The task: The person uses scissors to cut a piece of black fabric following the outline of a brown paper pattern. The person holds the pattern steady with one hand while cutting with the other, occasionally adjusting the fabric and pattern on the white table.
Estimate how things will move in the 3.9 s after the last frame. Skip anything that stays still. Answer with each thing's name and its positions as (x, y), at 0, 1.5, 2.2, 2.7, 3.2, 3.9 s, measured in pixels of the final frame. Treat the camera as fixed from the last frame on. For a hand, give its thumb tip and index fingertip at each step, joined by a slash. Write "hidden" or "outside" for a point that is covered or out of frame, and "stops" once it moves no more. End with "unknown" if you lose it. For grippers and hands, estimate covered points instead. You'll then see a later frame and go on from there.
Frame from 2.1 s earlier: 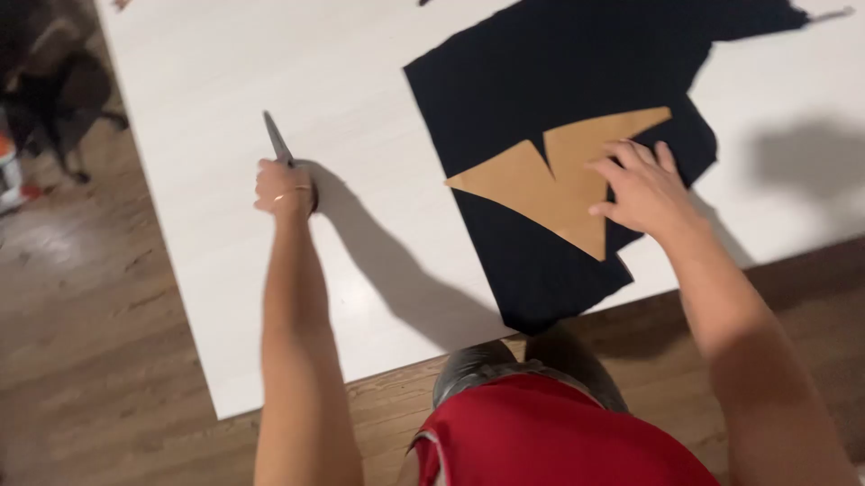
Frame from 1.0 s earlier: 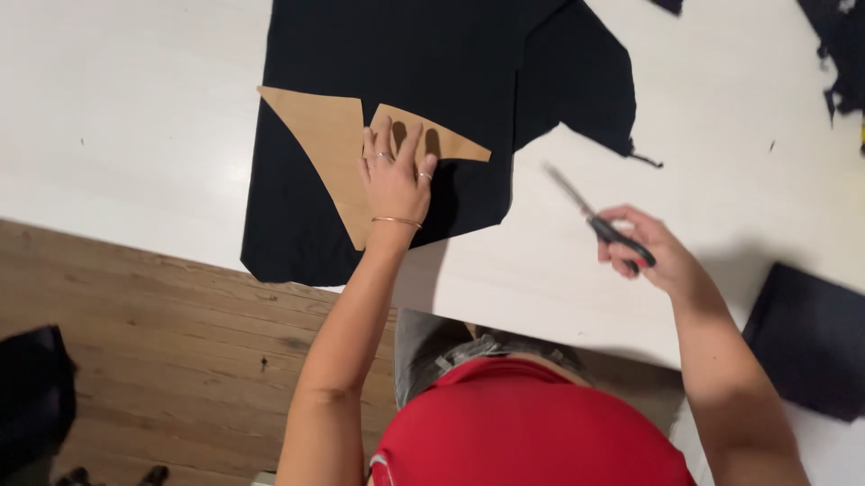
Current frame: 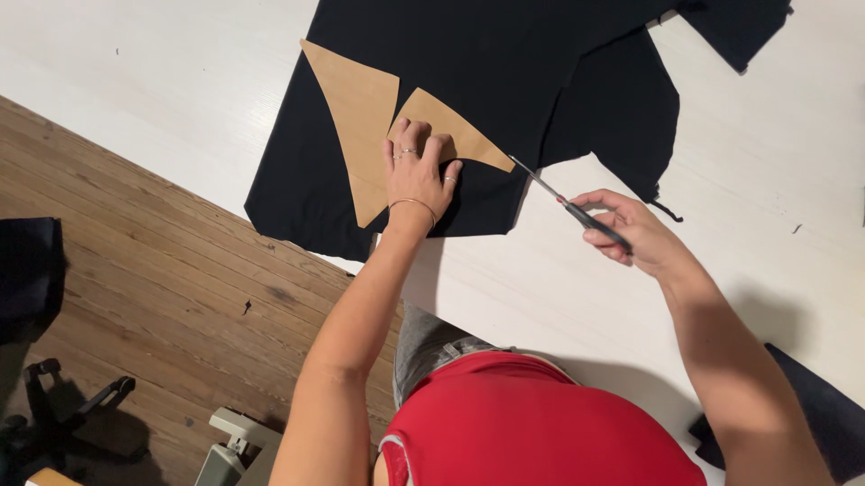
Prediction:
scissors with black and red handles: (568, 204) (536, 179) (527, 169) (512, 159) (504, 153) (492, 138)
left hand: (461, 165)/(445, 141) (460, 164)/(444, 139) (460, 164)/(443, 139) (457, 163)/(440, 139) (448, 160)/(432, 145) (438, 160)/(427, 132)
right hand: (585, 237)/(575, 206) (550, 210)/(542, 179) (540, 201)/(532, 169) (523, 188)/(518, 155) (514, 185)/(510, 151) (503, 169)/(497, 137)

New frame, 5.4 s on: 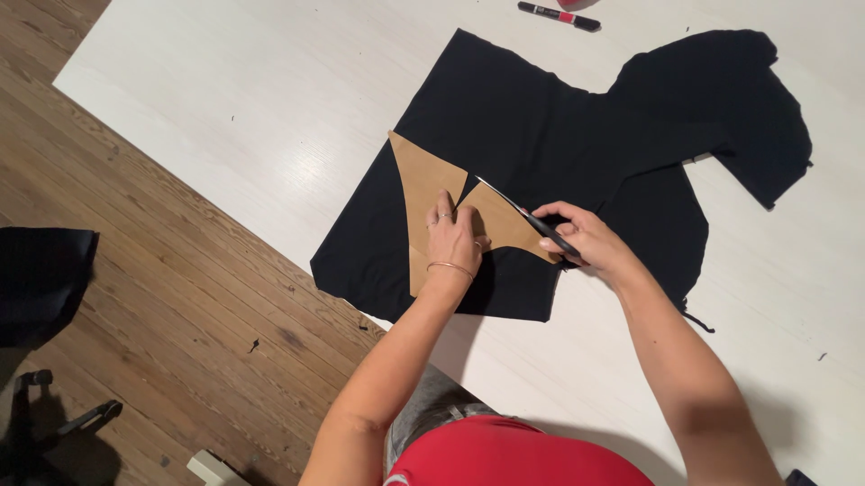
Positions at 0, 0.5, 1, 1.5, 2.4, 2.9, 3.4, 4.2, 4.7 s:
scissors with black and red handles: (532, 220) (529, 215) (524, 207) (514, 195) (495, 184) (489, 179) (481, 176) (460, 166) (443, 159)
left hand: (486, 242)/(471, 214) (488, 241)/(467, 210) (489, 241)/(452, 197) (490, 242)/(445, 195) (440, 215)/(437, 191) (434, 220)/(430, 181) (436, 220)/(419, 175) stops
right hand: (539, 246)/(536, 218) (535, 241)/(531, 212) (536, 233)/(528, 204) (531, 220)/(521, 193) (513, 209)/(503, 181) (508, 205)/(497, 176) (500, 201)/(490, 173) (477, 190)/(471, 163) (458, 183)/(452, 157)

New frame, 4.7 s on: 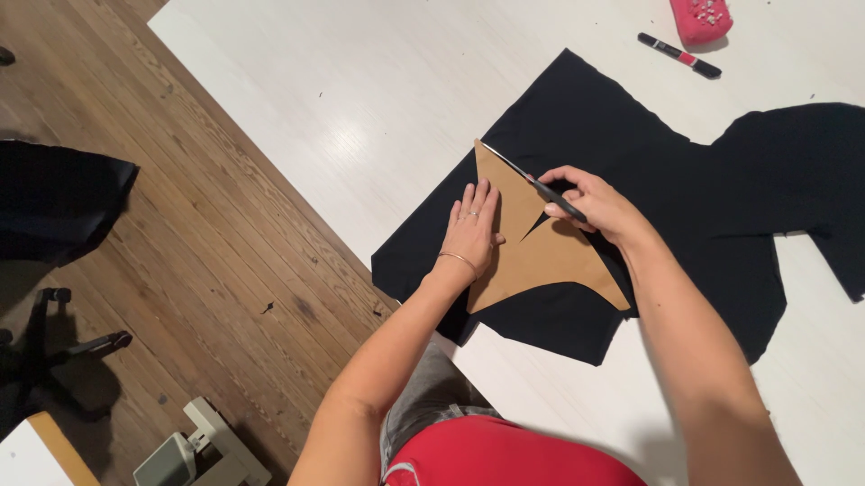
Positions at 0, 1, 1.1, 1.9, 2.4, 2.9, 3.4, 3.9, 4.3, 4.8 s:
scissors with black and red handles: (539, 186) (528, 178) (526, 175) (527, 168) (512, 168) (703, 213) (721, 288) stops
brown paper pattern: (520, 248) (519, 249) (518, 247) (519, 251) (517, 253) (501, 256) (496, 259) (494, 261) (492, 258) (471, 229)
black fabric piece: (619, 170) (619, 170) (619, 170) (619, 170) (619, 170) (517, 312) (515, 316) (513, 316) (511, 313) (486, 286)
left hand: (503, 238)/(494, 189) (504, 238)/(495, 189) (504, 239)/(496, 190) (504, 242)/(495, 194) (503, 244)/(493, 197) (481, 247)/(468, 206) (482, 246)/(463, 210) (480, 245)/(464, 209) (480, 242)/(469, 208) (458, 214)/(448, 179)
right hand: (545, 212)/(542, 183) (534, 203)/(534, 174) (529, 200)/(529, 172) (535, 199)/(535, 167) (521, 199)/(516, 167) (675, 247)/(716, 233) (599, 311)/(613, 291) (581, 304)/(590, 295) (633, 321)/(631, 309) (683, 378)/(680, 365)

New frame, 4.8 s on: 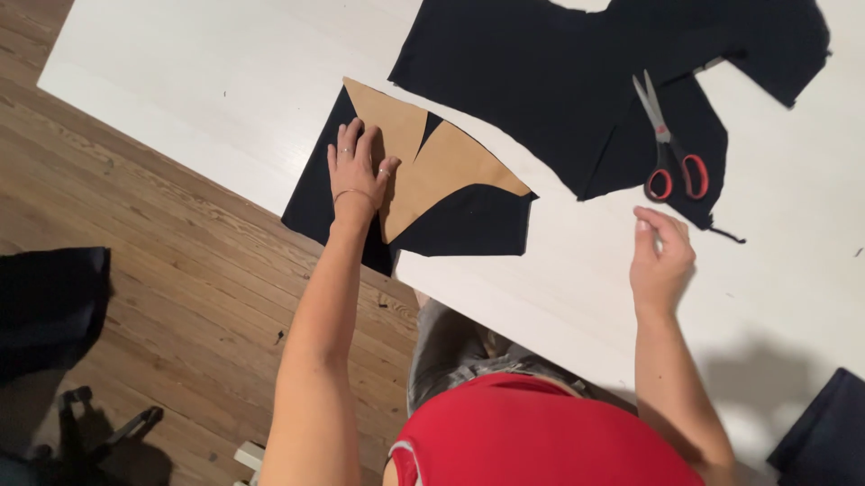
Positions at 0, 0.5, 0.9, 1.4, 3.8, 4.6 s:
scissors with black and red handles: (665, 139) (665, 139) (665, 139) (665, 139) (560, 208) (306, 167)
brown paper pattern: (414, 169) (328, 119) (303, 75) (299, 57) (284, 66) (295, 51)
black fabric piece: (453, 223) (341, 159) (285, 98) (288, 89) (168, 67) (139, 50)
left hand: (395, 159)/(374, 128) (298, 102)/(275, 71) (268, 57)/(245, 26) (303, 86)/(281, 33) (213, 42)/(233, 1) (203, 149)/(211, 118)
right hand: (644, 225)/(637, 213) (424, 166)/(414, 156) (312, 139)/(335, 93) (331, 129)/(361, 86) (519, 228)/(520, 213) (293, 180)/(302, 163)

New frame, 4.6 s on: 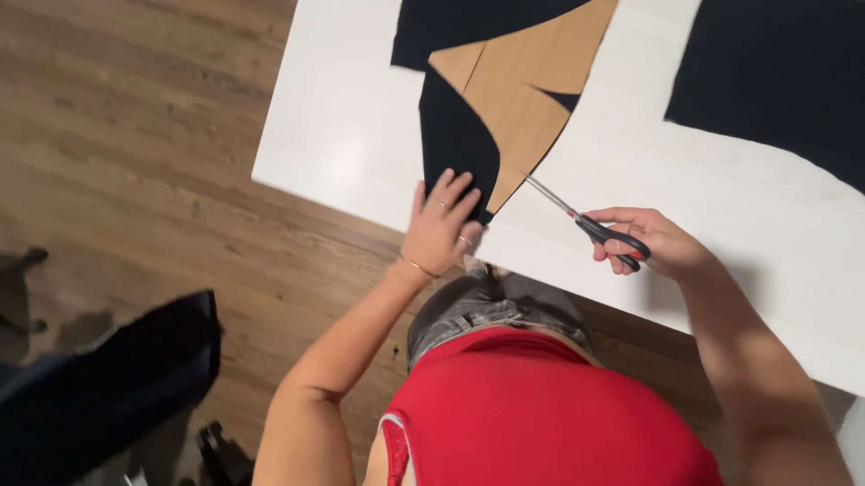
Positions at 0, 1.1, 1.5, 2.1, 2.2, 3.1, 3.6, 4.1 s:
scissors with black and red handles: (587, 223) (536, 267) (526, 258) (531, 275) (537, 278) (463, 241) (444, 274) (432, 273)
black fabric piece: (453, 135) (457, 155) (457, 154) (454, 138) (453, 128) (434, 94) stops
left hand: (479, 222)/(478, 185) (505, 256)/(499, 223) (502, 255)/(498, 224) (481, 217)/(471, 212) (480, 207)/(469, 201) (459, 195)/(496, 153) (456, 195)/(488, 155) (458, 190)/(488, 161)
right hand: (606, 247)/(586, 220) (553, 271)/(536, 241) (544, 267)/(529, 236) (551, 292)/(537, 260) (556, 303)/(545, 271) (456, 266)/(483, 248) (443, 300)/(463, 279) (433, 300)/(456, 277)

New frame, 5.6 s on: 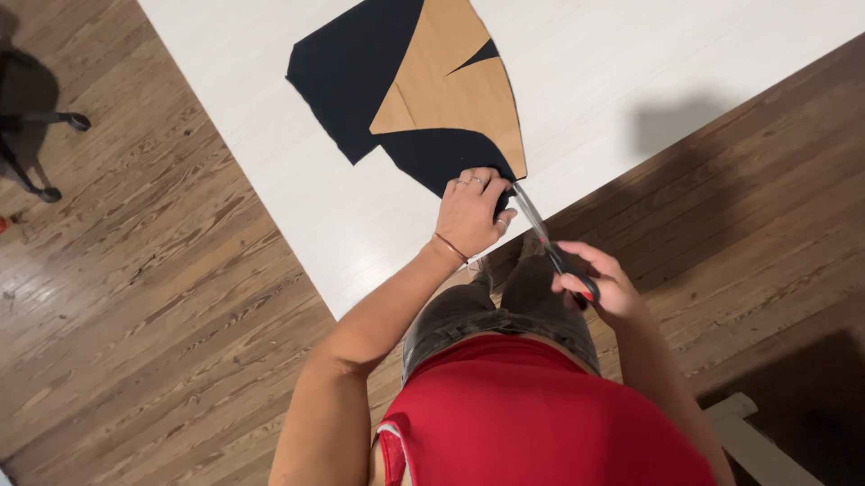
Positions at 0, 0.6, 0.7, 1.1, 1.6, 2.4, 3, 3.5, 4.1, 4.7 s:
scissors with black and red handles: (549, 247) (536, 226) (537, 219) (535, 219) (534, 217) (534, 216) (533, 207) (528, 195) (526, 192) (515, 178)
black fabric piece: (422, 151) (421, 153) (421, 152) (420, 152) (406, 149) (403, 149) stops
left hand: (510, 214)/(505, 190) (502, 190)/(496, 184) (502, 195)/(498, 188) (495, 206)/(500, 200) (485, 173)/(498, 133) (488, 179)/(493, 134) (484, 186)/(483, 119) (484, 187)/(479, 114) (486, 186)/(476, 107) (485, 188)/(468, 103)
right hand: (561, 281)/(554, 247) (549, 254)/(539, 229) (546, 249)/(540, 221) (535, 252)/(535, 221) (533, 253)/(532, 221) (535, 249)/(535, 218) (535, 238)/(534, 208) (529, 224)/(528, 197) (531, 216)/(527, 190) (523, 195)/(517, 176)

